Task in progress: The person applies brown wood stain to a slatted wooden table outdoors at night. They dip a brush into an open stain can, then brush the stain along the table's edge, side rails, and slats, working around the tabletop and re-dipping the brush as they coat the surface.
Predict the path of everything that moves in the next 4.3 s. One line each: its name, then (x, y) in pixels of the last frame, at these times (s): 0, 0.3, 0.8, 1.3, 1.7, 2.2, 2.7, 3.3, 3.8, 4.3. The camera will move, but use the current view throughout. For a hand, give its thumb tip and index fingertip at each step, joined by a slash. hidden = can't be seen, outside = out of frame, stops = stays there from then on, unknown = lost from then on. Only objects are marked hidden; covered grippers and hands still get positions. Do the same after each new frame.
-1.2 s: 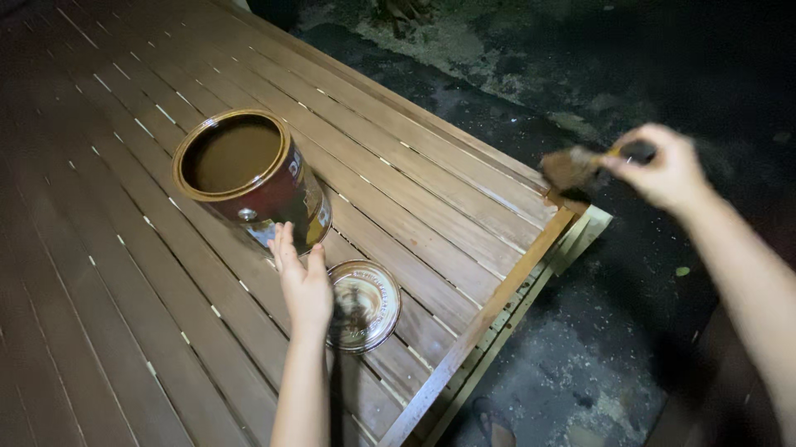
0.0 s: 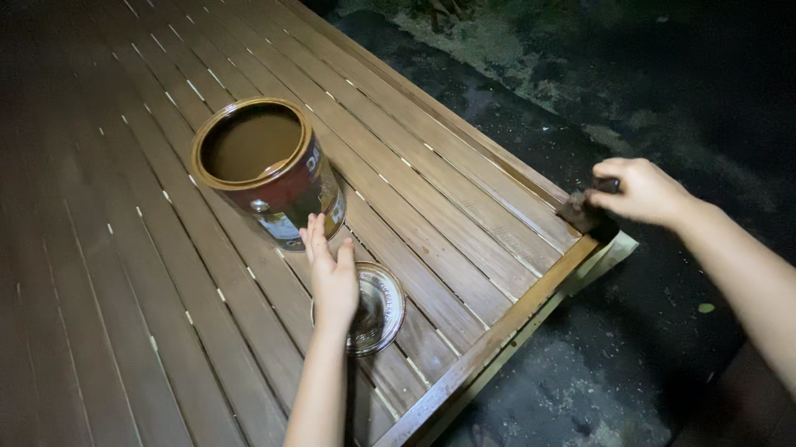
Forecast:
paintbrush with dark handle: (590, 201) (565, 216) (427, 225) (495, 258) (382, 166) (489, 248) (387, 191) (555, 240) (496, 163) (587, 222)
left hand: (347, 241)/(320, 214) (332, 244)/(305, 218) (317, 244)/(289, 218) (309, 241)/(283, 217) (299, 256)/(270, 234) (312, 247)/(284, 222) (309, 251)/(281, 227) (344, 235)/(322, 207) (349, 229)/(326, 200) (371, 222)/(348, 192)
right hand: (590, 200)/(602, 189) (560, 219)/(566, 207) (439, 238)/(439, 225) (487, 240)/(483, 233) (384, 161)/(388, 151) (499, 249)/(503, 239) (393, 197)/(402, 186) (569, 229)/(572, 227) (504, 163)/(507, 151) (615, 222)/(616, 218)

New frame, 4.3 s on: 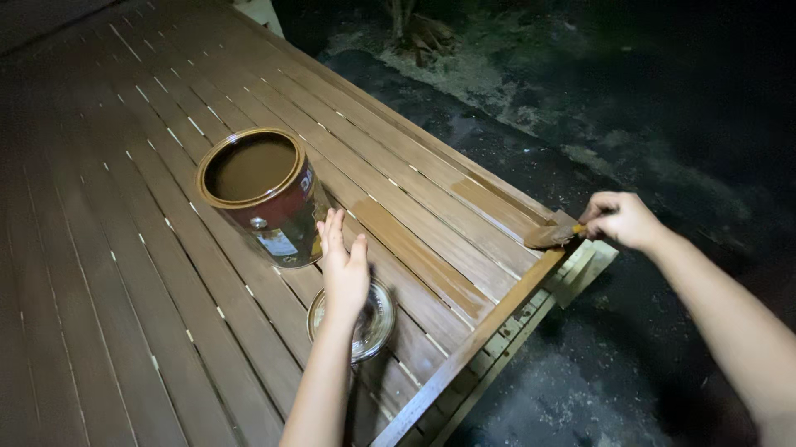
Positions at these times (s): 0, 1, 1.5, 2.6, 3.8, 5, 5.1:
paintbrush with dark handle: (563, 231) (403, 130) (474, 185) (401, 128) (422, 150) (419, 265) (385, 292)
left hand: (362, 238)/(340, 212) (336, 212)/(311, 195) (359, 214)/(332, 192) (336, 214)/(311, 197) (328, 231)/(307, 214) (251, 298)/(232, 278) (237, 305)/(217, 287)
right hand: (589, 229)/(589, 226) (403, 128)/(404, 121) (479, 192)/(478, 182) (394, 129)/(397, 123) (440, 159)/(428, 150) (416, 276)/(416, 263) (381, 308)/(386, 296)

